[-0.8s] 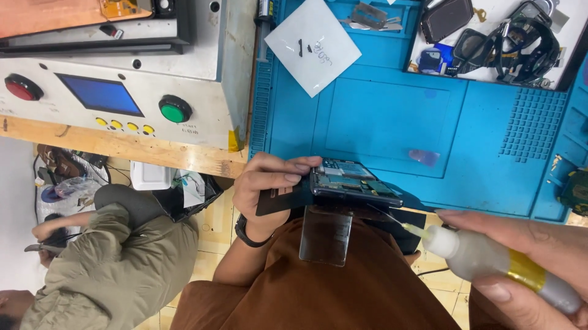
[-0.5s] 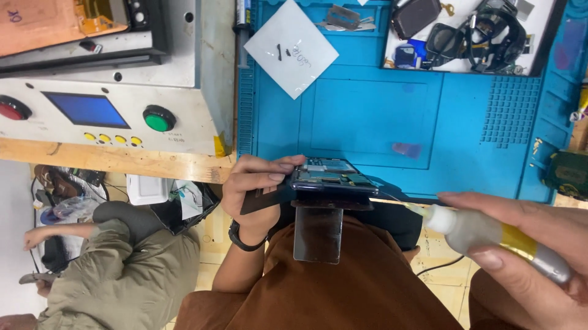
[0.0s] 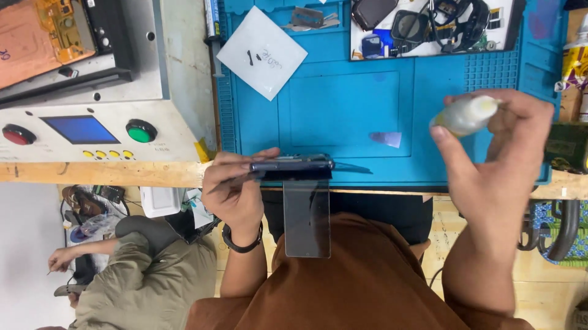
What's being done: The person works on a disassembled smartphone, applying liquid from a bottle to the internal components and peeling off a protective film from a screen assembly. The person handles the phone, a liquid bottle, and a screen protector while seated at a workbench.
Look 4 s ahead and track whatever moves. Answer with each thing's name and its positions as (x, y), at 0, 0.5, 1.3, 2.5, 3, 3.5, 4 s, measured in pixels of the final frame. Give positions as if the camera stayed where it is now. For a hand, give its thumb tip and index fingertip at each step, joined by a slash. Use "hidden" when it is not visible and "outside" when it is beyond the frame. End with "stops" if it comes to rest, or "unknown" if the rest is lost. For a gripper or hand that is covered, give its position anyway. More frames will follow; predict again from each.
squeeze bottle with yellow band: (464, 116) (443, 118) stops
dark smartphone body: (292, 167) (314, 127) (322, 113) (310, 106) (287, 88) (273, 75) (287, 70)
black plastic pry card: (342, 168) (242, 162) (241, 155) (241, 152) (240, 147) (233, 149) (235, 132)
brownish phone display panel: (299, 177) (294, 164) (284, 167) (290, 157) (287, 142) (285, 141) (278, 135)
clear screen glass sheet: (307, 219) (291, 227) (280, 229) (291, 227) (300, 224) (299, 229) (301, 230)
left hand: (255, 171)/(248, 169) (257, 166)/(246, 162) (249, 174)/(238, 158) (252, 163)/(244, 151) (251, 160)/(241, 152) (254, 170)/(195, 146) (282, 165)/(211, 136)
right hand: (437, 123)/(493, 99) (394, 202)/(432, 190) (316, 162)/(332, 163) (322, 151)/(340, 159) (320, 153)/(328, 152) (325, 150)/(327, 139) (332, 141)/(334, 128)

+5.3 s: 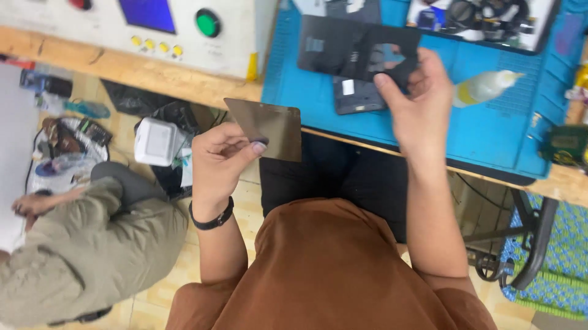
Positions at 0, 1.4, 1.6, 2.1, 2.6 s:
black plastic pry card: (358, 50) (242, 180) (222, 173) hidden hidden
brownish phone display panel: (268, 128) (86, 194) (79, 198) (103, 227) (221, 191)
left hand: (263, 144)/(254, 137) (104, 203)/(91, 201) (100, 208)/(85, 207) (106, 218)/(91, 235) (228, 188)/(219, 181)
right hand: (378, 75)/(399, 50) (263, 180)/(263, 172) (234, 171)/(236, 166) (192, 164)/(198, 153) (262, 199)/(252, 196)

